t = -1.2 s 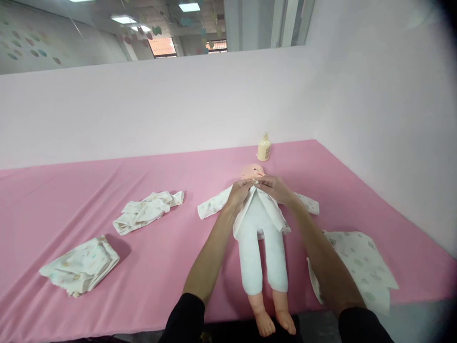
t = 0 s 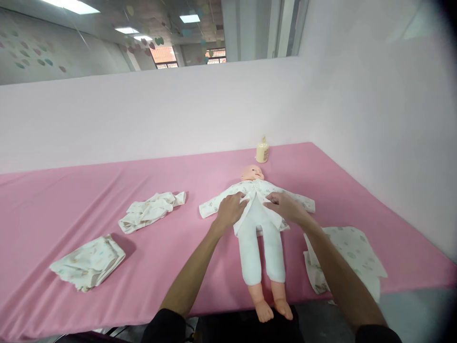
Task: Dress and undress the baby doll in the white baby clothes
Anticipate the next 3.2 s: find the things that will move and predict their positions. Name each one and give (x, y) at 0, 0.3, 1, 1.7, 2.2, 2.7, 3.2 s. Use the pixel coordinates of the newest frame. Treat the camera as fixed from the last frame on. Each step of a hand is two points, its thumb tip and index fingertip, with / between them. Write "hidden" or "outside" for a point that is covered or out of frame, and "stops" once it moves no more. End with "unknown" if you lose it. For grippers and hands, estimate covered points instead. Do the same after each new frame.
left hand: (246, 200)/(246, 200) (246, 198)/(245, 201) (245, 208)/(242, 208) (241, 199)/(243, 200) (250, 201)/(252, 204) (255, 207)/(257, 208) (255, 209)/(259, 209)
right hand: (264, 204)/(272, 208) (262, 205)/(264, 209) (262, 207)/(264, 212) (264, 208)/(265, 212) (264, 205)/(267, 211) (262, 207)/(266, 216) (263, 206)/(261, 210)

